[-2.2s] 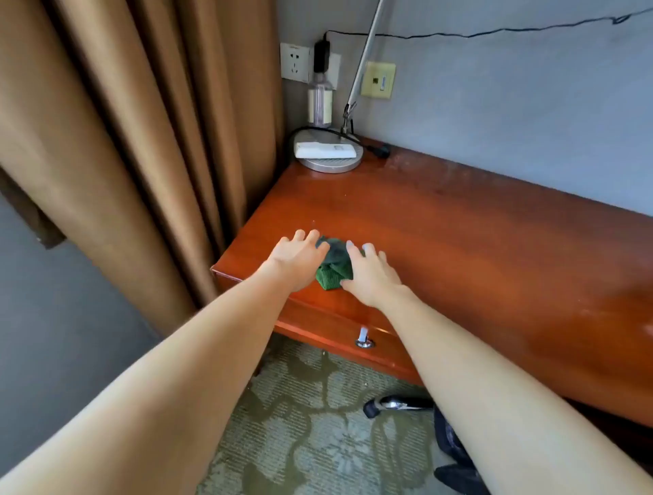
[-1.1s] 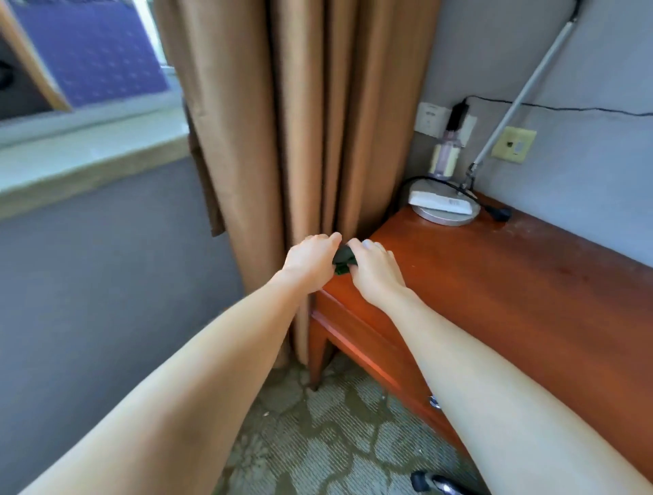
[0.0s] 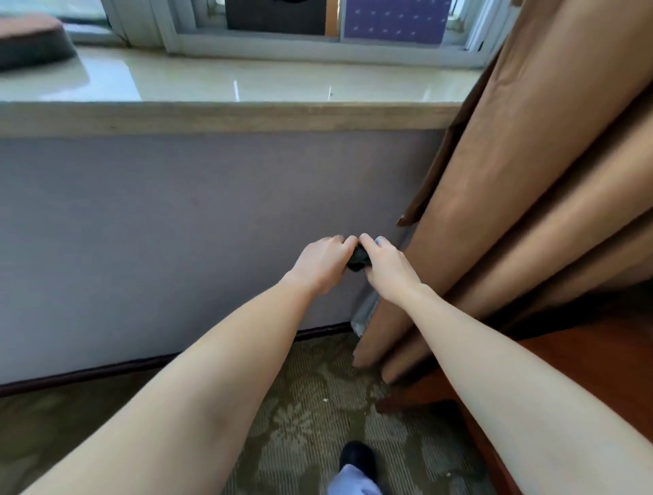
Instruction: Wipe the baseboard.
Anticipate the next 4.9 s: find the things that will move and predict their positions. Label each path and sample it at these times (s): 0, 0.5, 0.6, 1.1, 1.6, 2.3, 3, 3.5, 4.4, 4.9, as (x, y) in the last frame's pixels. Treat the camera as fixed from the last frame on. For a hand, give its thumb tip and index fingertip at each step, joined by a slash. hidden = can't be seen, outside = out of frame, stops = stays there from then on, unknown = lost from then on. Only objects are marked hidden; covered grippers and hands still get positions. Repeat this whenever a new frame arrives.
dark green rag: (358, 257) (342, 301) (340, 311) (341, 331) (352, 330) (361, 326) (364, 326) (359, 327) (354, 328) (347, 331)
left hand: (341, 256)/(346, 244) (331, 302)/(334, 292) (329, 312)/(333, 303) (332, 332)/(336, 321) (342, 335)/(346, 329) (354, 331)/(352, 334) (355, 330)/(354, 332) (350, 333)/(350, 334) (344, 332)/(345, 330) (336, 334)/(337, 330)
right hand: (370, 262)/(360, 243) (347, 306)/(341, 290) (344, 315)/(339, 302) (345, 333)/(339, 322) (356, 333)/(351, 326) (364, 325)/(365, 323) (371, 328)/(368, 319) (366, 327)/(362, 322) (361, 330)/(358, 326) (355, 334)/(350, 327)

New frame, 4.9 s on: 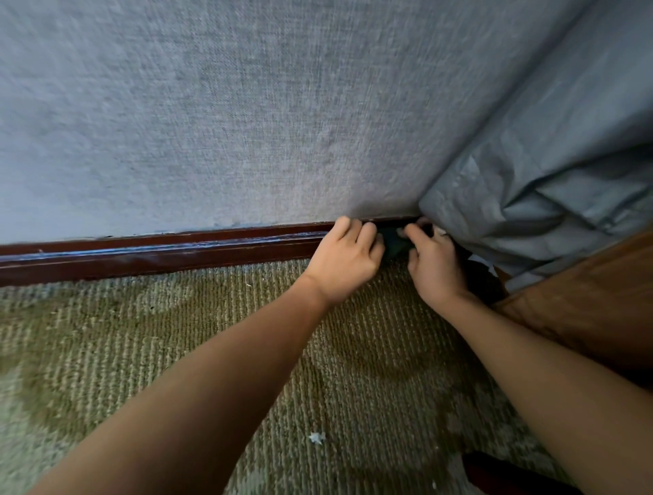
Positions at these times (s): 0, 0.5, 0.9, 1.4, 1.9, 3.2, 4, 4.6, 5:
dark green rag: (395, 242) (392, 236) (371, 256) (367, 238) (352, 257) (340, 243) (325, 244) stops
left hand: (367, 244)/(368, 235) (365, 243)/(363, 242) (344, 259)/(342, 256) (334, 258)/(340, 245) (316, 281)/(327, 264) (302, 265)/(312, 256) (291, 267)/(303, 252) (274, 269)/(291, 252) (286, 248)/(300, 232)
right hand: (417, 251)/(402, 233) (411, 251)/(398, 231) (392, 264)/(378, 242) (391, 254)/(376, 231) (373, 264)/(360, 242) (355, 245)/(346, 222) (338, 243)/(335, 223) (332, 243)/(335, 227) (339, 247)/(332, 226)

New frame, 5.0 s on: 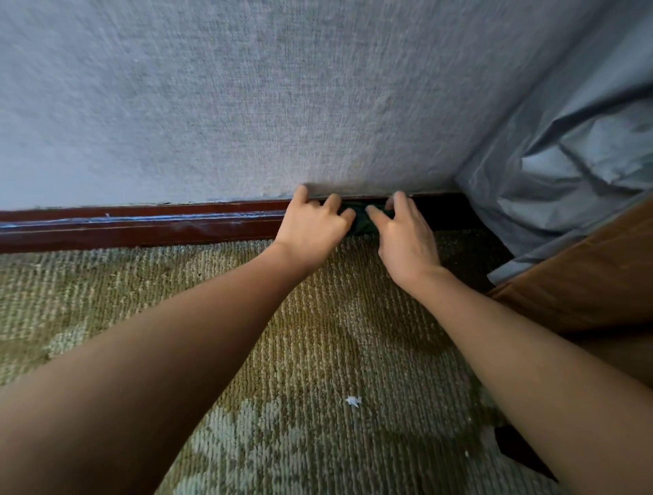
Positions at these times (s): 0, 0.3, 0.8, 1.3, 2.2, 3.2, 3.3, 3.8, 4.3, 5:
dark green rag: (361, 219) (352, 228) (346, 219) (337, 222) (319, 219) (327, 236) (332, 235) (334, 231) (334, 236) (328, 235)
left hand: (328, 220)/(340, 205) (310, 248)/(327, 231) (315, 221)/(331, 202) (296, 240)/(314, 219) (277, 239)/(297, 214) (292, 245)/(313, 228) (290, 253)/(308, 236) (295, 255)/(307, 243) (300, 240)/(315, 219) (295, 236)/(311, 215)
right hand: (378, 220)/(371, 201) (368, 233)/(364, 211) (371, 228)/(355, 196) (363, 233)/(347, 201) (345, 228)/(330, 196) (352, 248)/(335, 220) (358, 249)/(341, 216) (355, 235)/(346, 215) (358, 243)/(346, 221) (348, 243)/(348, 221)

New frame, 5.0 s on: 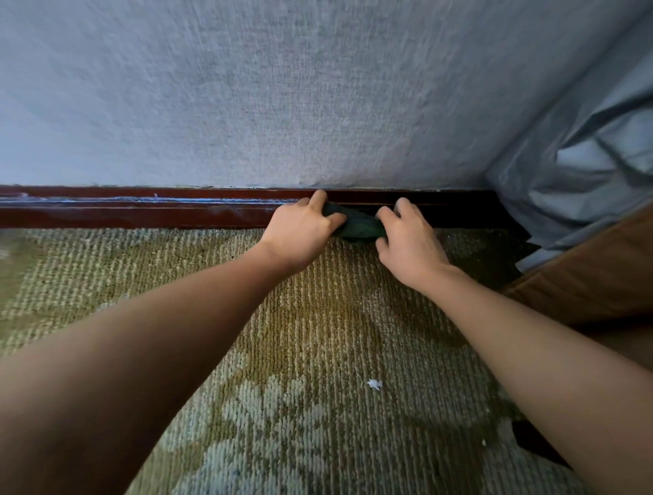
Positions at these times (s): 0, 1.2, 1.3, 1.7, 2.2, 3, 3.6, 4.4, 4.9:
dark green rag: (357, 225) (338, 239) (338, 239) (333, 243) (331, 242) (342, 206) (342, 208) (324, 207) (325, 215)
left hand: (327, 224)/(342, 205) (328, 247)/(323, 212) (333, 247)/(326, 204) (324, 248)/(322, 209) (311, 252)/(323, 214) (303, 238)/(317, 219) (311, 237)/(318, 222) (294, 237)/(300, 223) (288, 234)/(292, 221)
right hand: (376, 233)/(377, 213) (336, 248)/(350, 235) (334, 245)/(349, 236) (334, 250)/(343, 243) (335, 248)/(331, 232) (357, 213)/(354, 203) (356, 218)/(354, 209) (330, 210)/(336, 207) (341, 228)/(336, 213)

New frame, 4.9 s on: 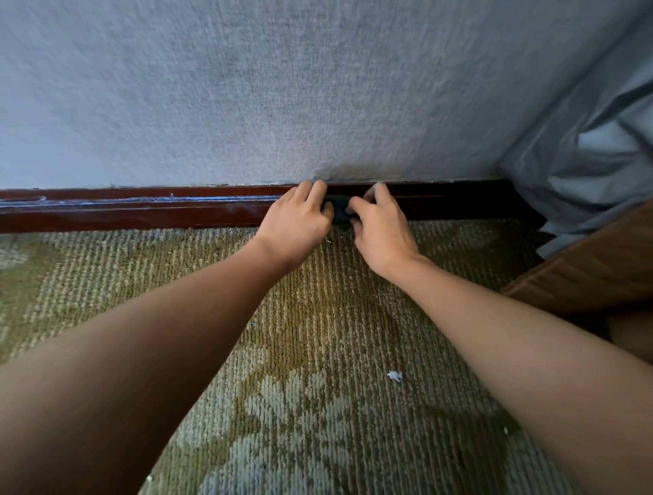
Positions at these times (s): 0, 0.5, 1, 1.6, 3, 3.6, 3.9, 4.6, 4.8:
dark green rag: (340, 209) (355, 202) (348, 203) (324, 207) (321, 209) (316, 204) (308, 217) (307, 205) (307, 206)
left hand: (304, 229)/(308, 217) (325, 198)/(329, 182) (313, 230)/(324, 215) (285, 236)/(295, 217) (283, 210)/(295, 197) (281, 213)/(294, 195) (274, 219)/(289, 203) (271, 211)/(286, 190) (272, 209)/(286, 195)
right hand: (356, 222)/(351, 207) (374, 207)/(367, 196) (365, 214)/(359, 204) (340, 217)/(335, 205) (337, 213)/(328, 203) (329, 200)/(325, 196) (321, 220)/(319, 211) (314, 193)/(324, 195) (317, 198)/(322, 195)

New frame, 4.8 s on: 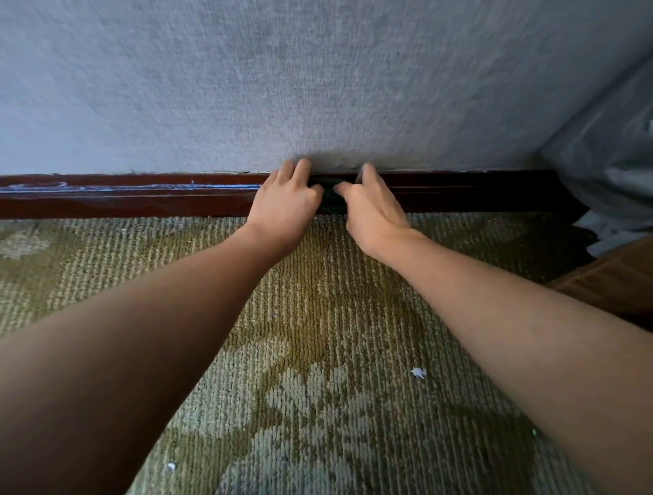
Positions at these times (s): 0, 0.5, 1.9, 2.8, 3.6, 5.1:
dark green rag: (332, 195) (322, 195) (320, 207) (314, 205) (309, 195) (325, 194)
left hand: (295, 198)/(309, 184) (288, 194)/(298, 179) (286, 208)/(294, 196) (274, 215)/(284, 203) (275, 197)/(287, 186) (298, 192)/(303, 182)
right hand: (343, 187)/(347, 184) (336, 190)/(337, 178) (332, 197)/(342, 192) (326, 197)/(332, 185) (318, 186)/(329, 180) (342, 182)/(348, 175)

